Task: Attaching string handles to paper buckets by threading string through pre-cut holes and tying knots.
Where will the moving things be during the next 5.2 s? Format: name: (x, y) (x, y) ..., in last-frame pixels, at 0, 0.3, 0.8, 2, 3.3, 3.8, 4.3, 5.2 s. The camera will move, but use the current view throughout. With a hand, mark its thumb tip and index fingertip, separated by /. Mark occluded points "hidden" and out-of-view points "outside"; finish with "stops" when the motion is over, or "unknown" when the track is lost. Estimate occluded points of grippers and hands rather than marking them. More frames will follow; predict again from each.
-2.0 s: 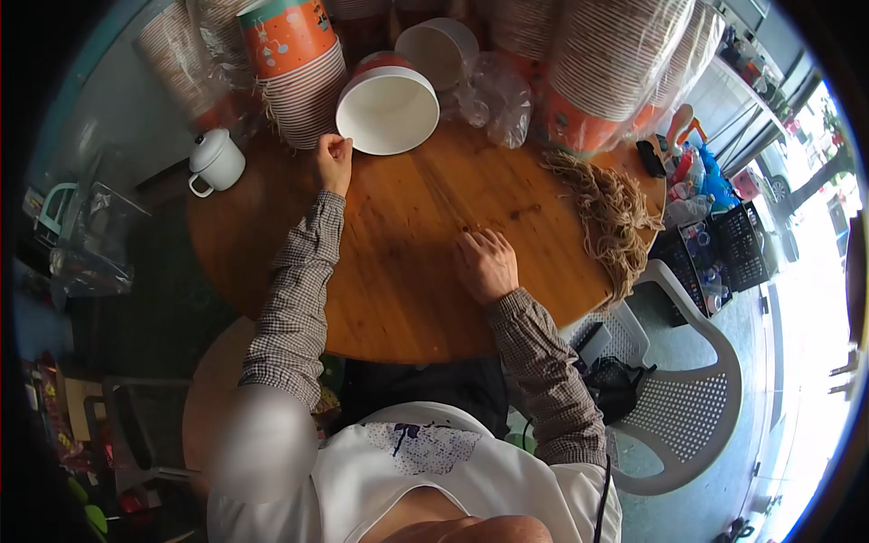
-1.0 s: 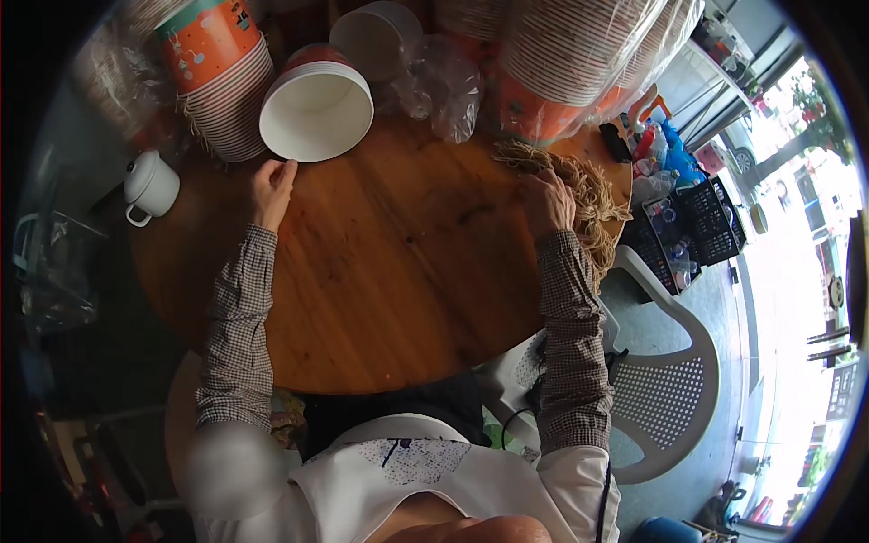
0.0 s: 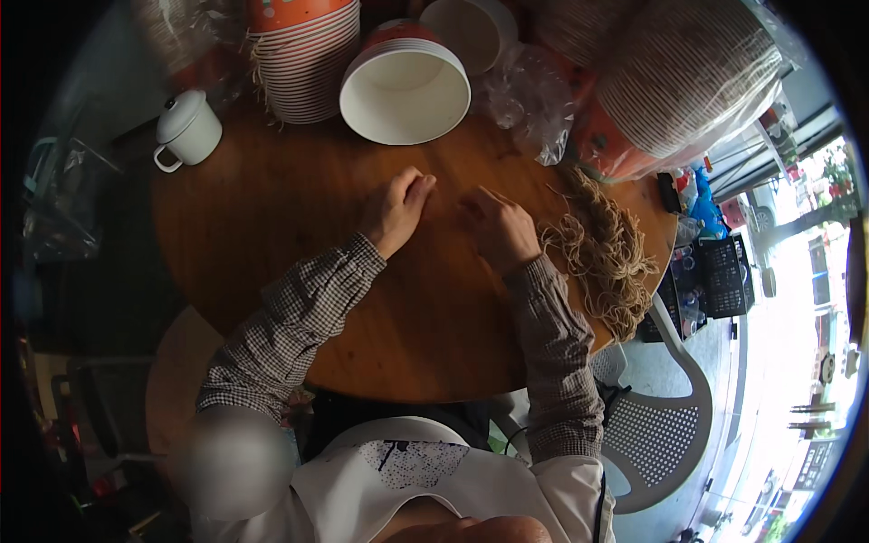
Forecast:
orange trick-or-treat paper bucket: (405, 91) (405, 91) (405, 91) (405, 91) (405, 91) (402, 93) (406, 92) (373, 96)
piece of beige twine: (468, 202) (484, 212) (463, 204) (500, 204) (525, 204) (527, 196) (531, 197) (513, 195)
left hand: (433, 176)/(426, 191) (423, 175)/(417, 194) (387, 166)/(386, 187) (414, 203)/(407, 210) (398, 161)/(394, 143) (350, 106)/(337, 103) (352, 111)/(341, 109) (411, 168)/(408, 141)
right hand: (471, 209)/(472, 198) (572, 246)/(600, 220) (585, 197)/(582, 178) (423, 214)/(429, 209) (469, 159)/(469, 160) (473, 114)/(471, 116) (481, 116)/(476, 116) (459, 146)/(449, 145)

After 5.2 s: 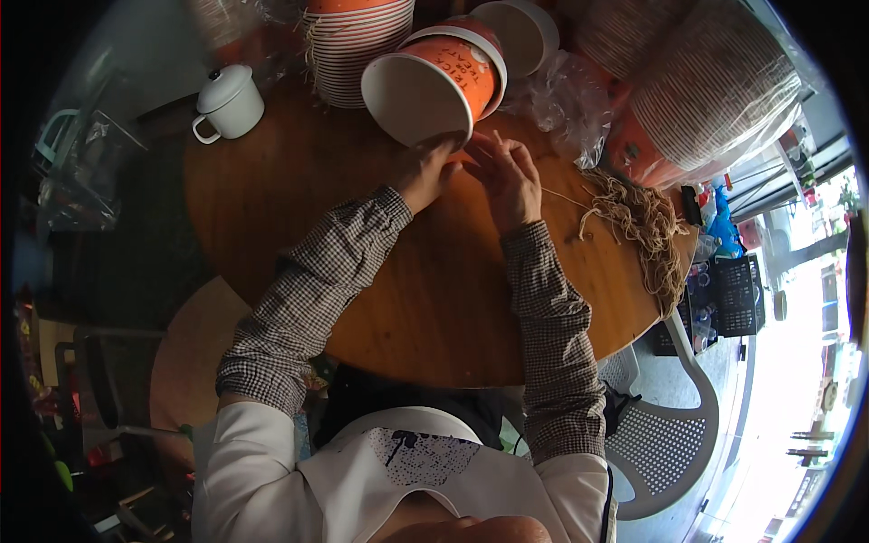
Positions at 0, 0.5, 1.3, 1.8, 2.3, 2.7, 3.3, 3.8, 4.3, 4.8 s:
orange trick-or-treat paper bucket: (429, 88) (446, 112) (452, 118) (453, 121) (459, 121) (467, 119) stops
left hand: (458, 160)/(458, 134) (447, 173)/(447, 155) (460, 187)/(457, 164) (467, 191)/(464, 172) (466, 189)/(461, 174) (461, 190)/(456, 174) (466, 190)/(462, 173) (464, 188)/(461, 171) (465, 189)/(464, 170) (464, 188)/(467, 177)
right hand: (507, 143)/(498, 141) (481, 175)/(472, 171) (479, 176)/(475, 180) (476, 180)/(474, 183) (475, 180)/(472, 180) (474, 180)/(473, 180) (477, 178)/(474, 181) (476, 178)/(478, 178) (478, 174)/(474, 175) (480, 174)/(482, 176)

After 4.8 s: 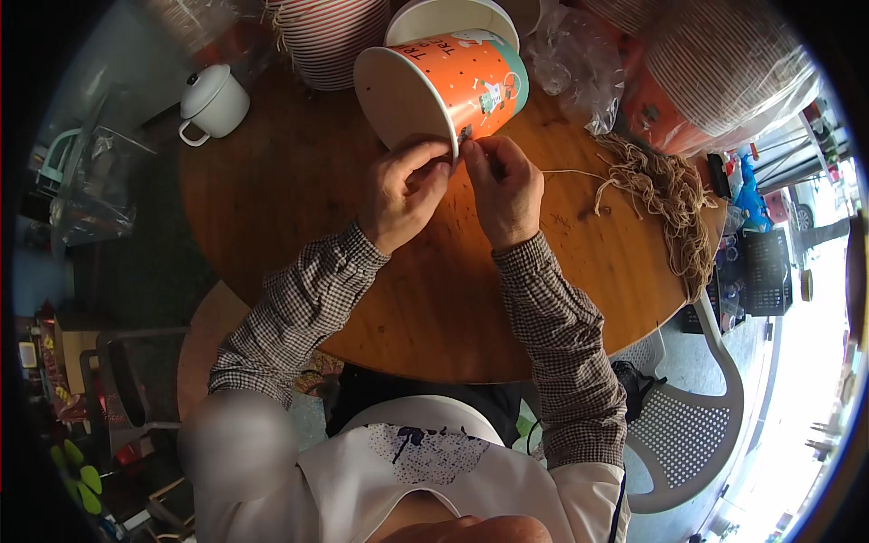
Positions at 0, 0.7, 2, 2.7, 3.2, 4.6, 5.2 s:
orange trick-or-treat paper bucket: (440, 90) (395, 102) (400, 97) (396, 98) (406, 99) (387, 68) (397, 83)
piece of beige twine: (557, 171) (554, 171) (562, 188) (556, 195) (561, 197) (473, 143) (475, 151)
left hand: (451, 165)/(454, 152) (454, 150)/(455, 138) (461, 150)/(458, 115) (459, 156)/(461, 151) (470, 164)/(465, 159) (452, 136)/(451, 134) (463, 153)/(472, 160)
right hand: (469, 147)/(473, 149) (471, 143)/(467, 153) (472, 154)/(469, 146) (469, 155)/(471, 145) (484, 147)/(487, 152) (497, 158)/(498, 154) (488, 149)/(492, 143)

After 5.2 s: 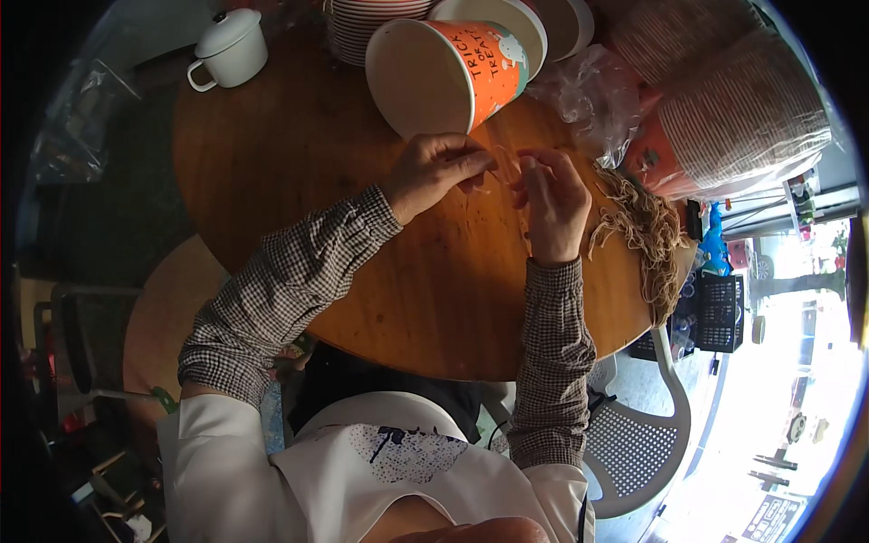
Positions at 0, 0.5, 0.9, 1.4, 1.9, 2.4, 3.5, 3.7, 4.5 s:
piece of beige twine: (502, 160) (492, 151) (495, 169) (492, 169) (495, 184) (491, 187) (483, 183) stops
left hand: (492, 160)/(496, 168) (486, 146)/(494, 152) (486, 161)/(489, 150) (484, 151)/(477, 145) (487, 165)/(491, 160) (488, 174)/(488, 166) (483, 160)/(484, 150) (484, 161)/(487, 151) (486, 164)/(487, 162)
right hand: (516, 162)/(519, 157) (499, 170)/(502, 162) (515, 164)/(517, 163) (520, 168)/(524, 164) (503, 169)/(505, 164) stops

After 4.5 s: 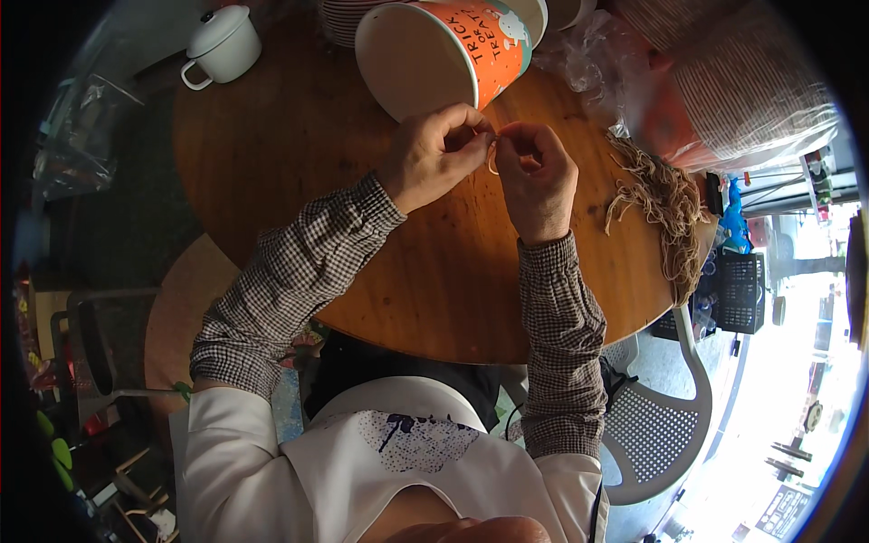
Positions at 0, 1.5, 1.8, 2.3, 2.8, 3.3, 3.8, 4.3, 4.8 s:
orange trick-or-treat paper bucket: (441, 57) (427, 49) (427, 49) (430, 54) (436, 54) (439, 72) (569, 112) (545, 88) (474, 70)
piece of beige twine: (492, 153) (490, 149) (486, 147) (494, 148) (498, 148) (530, 206) (527, 180) (512, 208) (582, 139)
left hand: (488, 136)/(488, 133) (484, 122)/(494, 121) (481, 117)/(487, 115) (485, 124)/(495, 119) (492, 137)/(495, 128) (503, 164)/(506, 154) (501, 160)/(517, 149) (522, 176)/(536, 152) (451, 110)/(502, 101)
right hand: (501, 141)/(505, 136) (509, 137)/(516, 137) (509, 137)/(515, 137) (521, 136)/(528, 139) (503, 146)/(503, 154) (599, 264)/(586, 257) (620, 153)/(597, 146) (527, 186)/(497, 166) (642, 211)/(634, 167)

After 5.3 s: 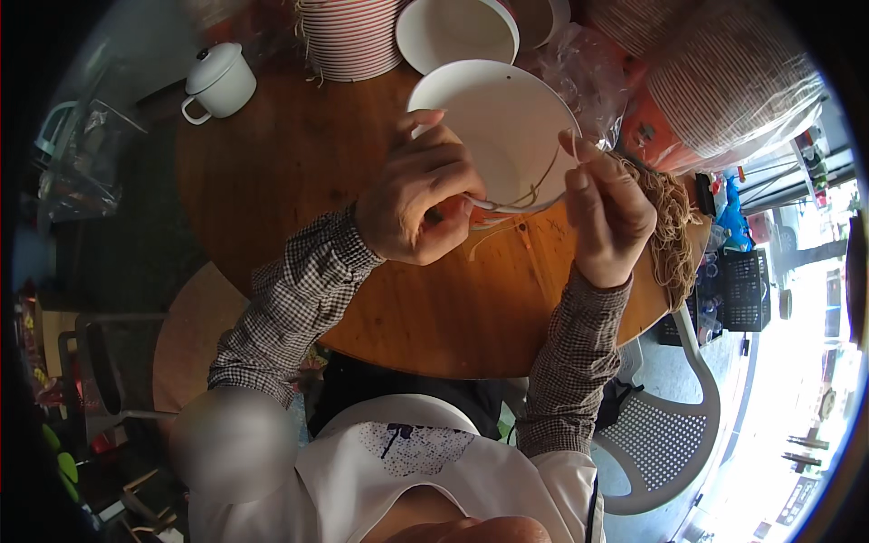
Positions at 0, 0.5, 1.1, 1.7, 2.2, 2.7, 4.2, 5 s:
orange trick-or-treat paper bucket: (492, 140) (501, 144) (504, 156) (486, 111) (455, 98) (443, 83) stops
piece of beige twine: (534, 190) (572, 184) (531, 156) (538, 113) (497, 121) (472, 105) stops
left hand: (456, 203)/(479, 189) (512, 229)/(508, 201) (492, 220)/(482, 218) (401, 118)/(399, 118) (376, 75)/(366, 92) (487, 197)/(510, 192) (474, 206)/(474, 199) (457, 171)/(460, 199)
right hand: (575, 169)/(577, 127) (637, 150)/(623, 134) (582, 87)/(585, 70) (627, 113)/(622, 98) (608, 181)/(588, 155) (585, 172)/(570, 160) (499, 185)/(494, 170) (492, 192)/(490, 190)

